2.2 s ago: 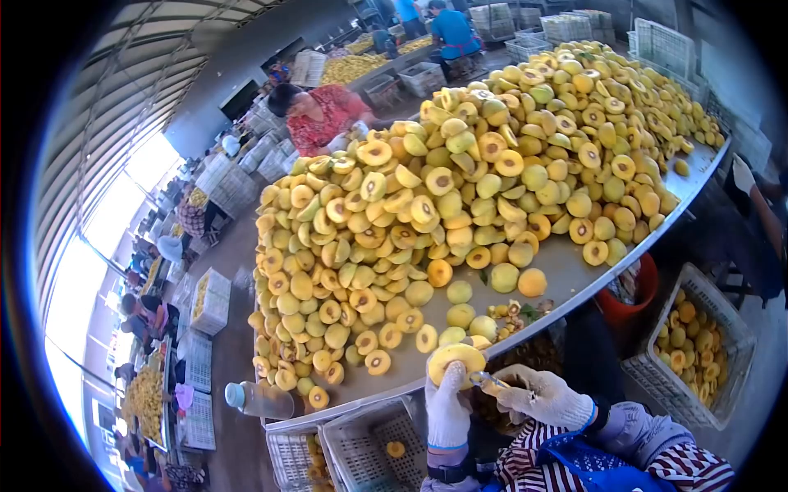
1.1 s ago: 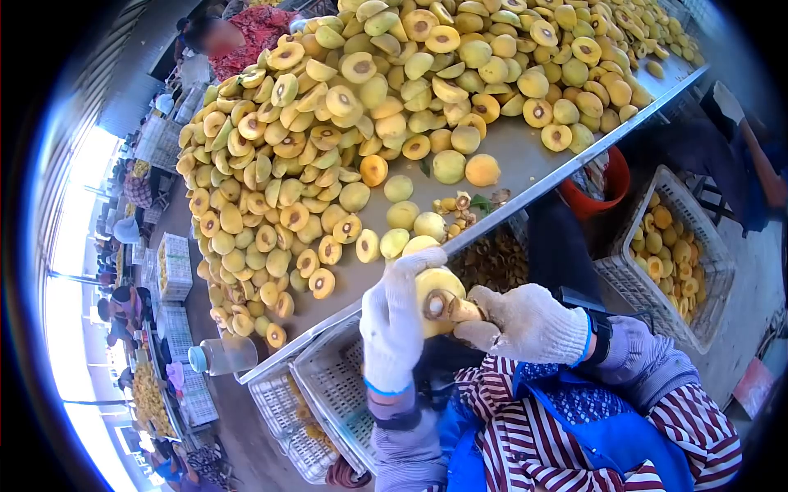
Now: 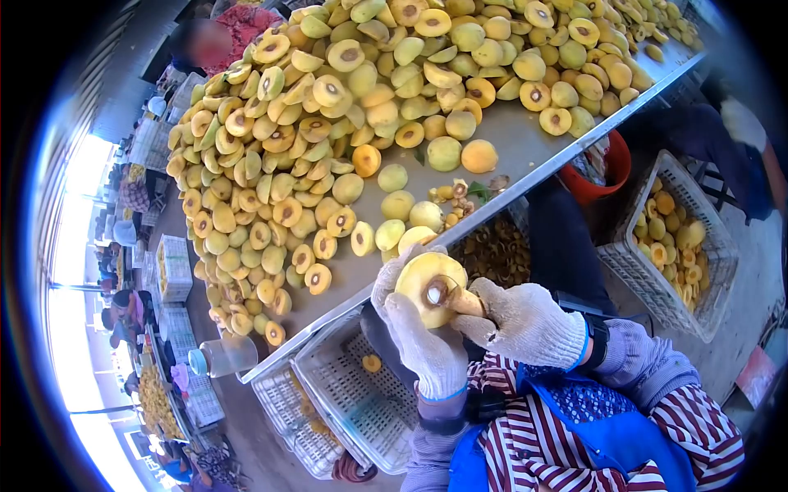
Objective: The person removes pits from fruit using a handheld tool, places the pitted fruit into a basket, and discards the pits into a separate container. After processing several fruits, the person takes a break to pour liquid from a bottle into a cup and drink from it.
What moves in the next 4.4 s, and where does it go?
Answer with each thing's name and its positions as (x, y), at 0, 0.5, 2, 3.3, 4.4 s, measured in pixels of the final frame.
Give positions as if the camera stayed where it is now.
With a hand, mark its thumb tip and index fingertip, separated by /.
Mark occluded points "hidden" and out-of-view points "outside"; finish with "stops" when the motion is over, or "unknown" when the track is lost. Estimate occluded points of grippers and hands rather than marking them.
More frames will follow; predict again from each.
wooden-handled pitting tool: (462, 300) (482, 296) (475, 333) (472, 299) (481, 292)
yellow peach half: (431, 289) (454, 274) hidden hidden hidden
yellow peach half: (362, 239) (362, 239) (362, 239) (431, 276) (436, 279)
left hand: (390, 303)/(397, 258) (459, 326)/(418, 259) (354, 298)/(336, 289) (444, 266)/(412, 238) (404, 273)/(422, 242)
right hand: (461, 325)/(477, 309) (481, 311)/(494, 343) (482, 354)/(491, 362) (475, 319)/(494, 305) (477, 322)/(486, 309)

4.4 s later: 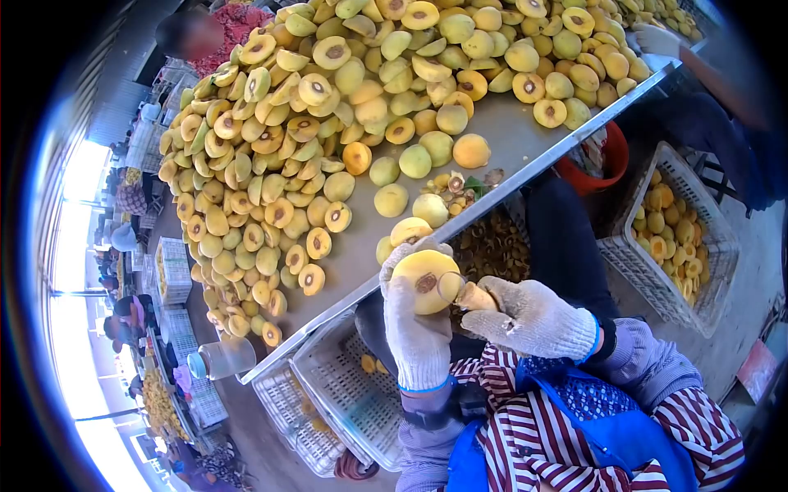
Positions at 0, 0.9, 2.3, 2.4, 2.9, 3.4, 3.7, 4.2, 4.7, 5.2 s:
wooden-handled pitting tool: (470, 295) (473, 301) (483, 296) (485, 297) (503, 312) (494, 302) (492, 290) (488, 284) (489, 294) (488, 292)
yellow peach half: (425, 282) (444, 290) (455, 281) (457, 279) (489, 286) hidden hidden hidden hidden hidden
yellow-orange peach half: (411, 231) (411, 231) (411, 231) (411, 231) (411, 231) (411, 231) (416, 225) (433, 233) (450, 269) (455, 278)
left hand: (388, 278)/(409, 244) (404, 296)/(417, 243) (429, 296)/(432, 237) (435, 288)/(444, 239) (443, 272)/(494, 242) (357, 305)/(338, 295) (422, 231)/(398, 214) (448, 235)/(409, 208) (469, 267)/(427, 229) (407, 267)/(432, 233)
right hand: (467, 327)/(477, 312) (466, 323)/(464, 331) (472, 311)/(470, 331) (473, 312)/(487, 346) (513, 302)/(545, 352) (496, 323)/(509, 340) (489, 312)/(493, 321) (490, 306)/(510, 297) (494, 319)/(498, 310) (484, 323)/(496, 309)

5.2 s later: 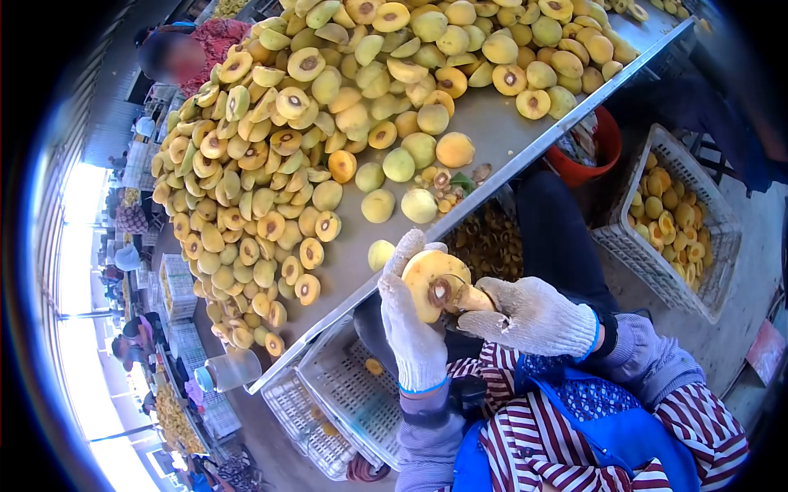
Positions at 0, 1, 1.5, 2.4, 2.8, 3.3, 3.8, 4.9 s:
wooden-handled pitting tool: (469, 298) (504, 269) (488, 296) (511, 308) (527, 308) (536, 319) (472, 332) (461, 300)
yellow-orange peach half: (435, 285) (489, 282) (460, 298) (553, 281) (570, 269) (533, 281) hidden hidden
pale yellow peach half: (382, 256) (382, 256) (382, 256) (382, 256) (382, 256) (382, 256) (381, 255) (440, 273)
left hand: (379, 280)/(409, 241) (461, 287)/(440, 256) (384, 289)/(401, 251) (483, 277)/(476, 243) (536, 284)/(527, 238) (430, 251)/(481, 234) (376, 256)/(357, 246) (395, 251)/(428, 231)
right hand: (466, 330)/(479, 314) (487, 287)/(491, 256) (477, 330)/(491, 309) (508, 348)/(514, 358) (539, 321)/(564, 348) (563, 350)/(545, 377) (472, 366)/(489, 366) (450, 324)/(456, 331)

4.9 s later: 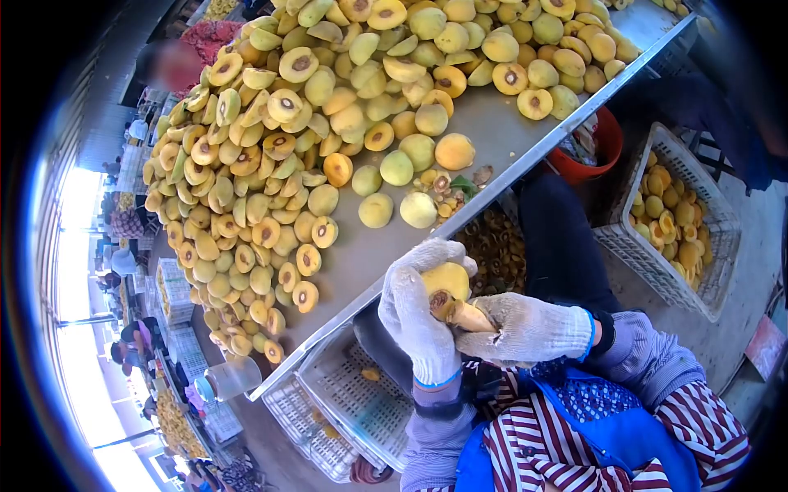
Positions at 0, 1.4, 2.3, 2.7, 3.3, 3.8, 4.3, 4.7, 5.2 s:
wooden-handled pitting tool: (467, 315) (461, 270) (472, 287) (470, 293) (488, 293) (487, 338) (465, 336) (497, 271) (478, 275)
yellow peach half: (376, 210) (411, 235) (441, 268) (442, 271) (468, 264) (468, 269) hidden hidden hidden
pale green peach half: (417, 210) (417, 210) (417, 210) (417, 210) (417, 210) (417, 210) (417, 210) (405, 202) (439, 260)
left hand: (399, 270)/(432, 244) (358, 231)/(401, 201) (401, 268)/(419, 229) (382, 282)/(416, 228) (447, 256)/(467, 228) (404, 236)/(466, 218) (398, 259)/(379, 238) (386, 189)/(401, 180) (392, 251)/(423, 215)
right hand: (457, 341)/(462, 346) (454, 299)/(467, 290) (462, 319)/(460, 322) (461, 327)/(470, 310) (485, 330)/(500, 342) (499, 378)/(485, 384) (468, 366)/(477, 363) (487, 302)/(481, 302) (467, 301)/(482, 288)

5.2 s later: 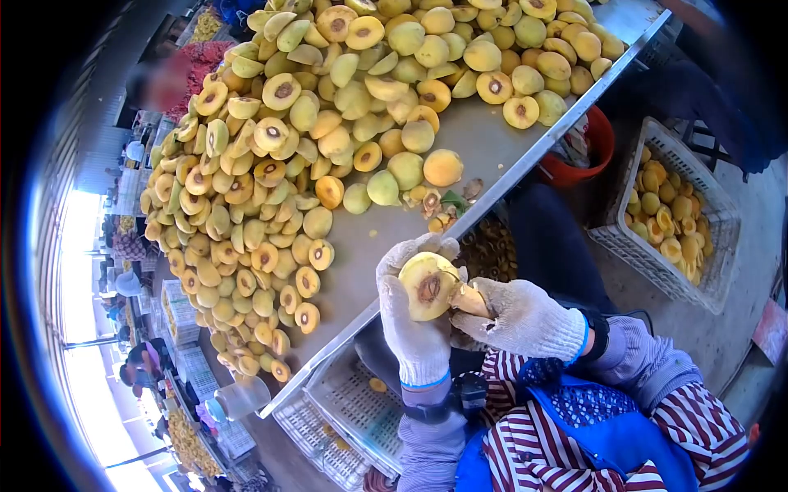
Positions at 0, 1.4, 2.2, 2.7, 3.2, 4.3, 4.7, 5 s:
wooden-handled pitting tool: (467, 298) (485, 307) (507, 323) (523, 339) (517, 334) (522, 274) (538, 228) (534, 226)
pale green peach half: (427, 285) (455, 309) (499, 314) (528, 318) hidden hidden hidden hidden
orange peach half: (417, 137) (417, 137) (417, 137) (417, 137) (417, 137) (417, 137) (402, 148) (392, 155)
green peach half: (383, 188) (383, 188) (383, 188) (383, 188) (383, 188) (383, 188) (383, 188) (366, 210)
round orange peach half: (442, 167) (442, 167) (442, 167) (442, 167) (442, 167) (442, 167) (442, 167) (442, 197)
left hand: (377, 285)/(408, 245) (409, 318)/(419, 259) (482, 328)/(467, 267) (522, 323)/(517, 281) (525, 292)/(517, 261) (345, 329)/(325, 315) (452, 133)/(437, 107) (439, 172)/(428, 158)
right hand: (456, 325)/(471, 310) (476, 334)/(466, 323) (504, 368)/(515, 371) (520, 368)/(536, 381) (523, 347)/(555, 362) (520, 303)/(532, 309) (531, 254)/(547, 263) (528, 251)/(541, 260)

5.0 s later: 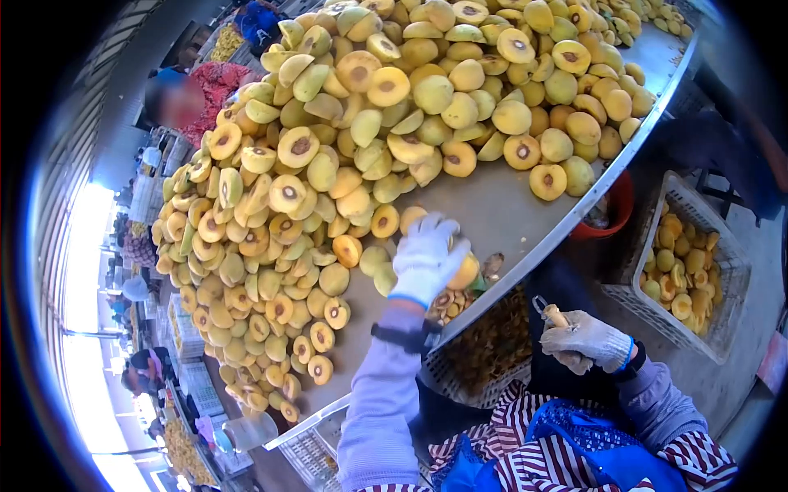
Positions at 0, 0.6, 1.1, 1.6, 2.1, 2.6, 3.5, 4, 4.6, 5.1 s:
wooden-handled pitting tool: (553, 316) (549, 317) (532, 351) (478, 374) (448, 434) (453, 456) (469, 421) (455, 400) (468, 415) (479, 397)
orange peach half: (414, 221) (395, 315) (396, 320) (453, 391) (416, 406) (434, 421) hidden hidden hidden hidden
yellow-green peach half: (374, 261) (358, 297) (339, 344) (346, 358) (346, 358) (346, 358) (369, 299) (423, 377) (442, 402) (444, 392)
round orange peach half: (463, 271) (439, 301) stops
left hand: (461, 247)/(450, 230) (370, 252)/(345, 240) (405, 348)/(389, 311) (451, 424)/(429, 373) (358, 435)/(379, 385) (391, 464)/(406, 418) (370, 311)/(361, 287) (374, 377)/(415, 343) (410, 397)/(435, 367) (412, 403)/(432, 354)
right hand: (544, 342)/(556, 349) (544, 346)/(556, 350) (522, 371)/(527, 371) (459, 398)/(460, 384) (447, 456)/(457, 438) (448, 483)/(464, 483) (465, 445)/(472, 427) (450, 422)/(463, 408) (462, 440)/(467, 425) (466, 422)/(467, 407)

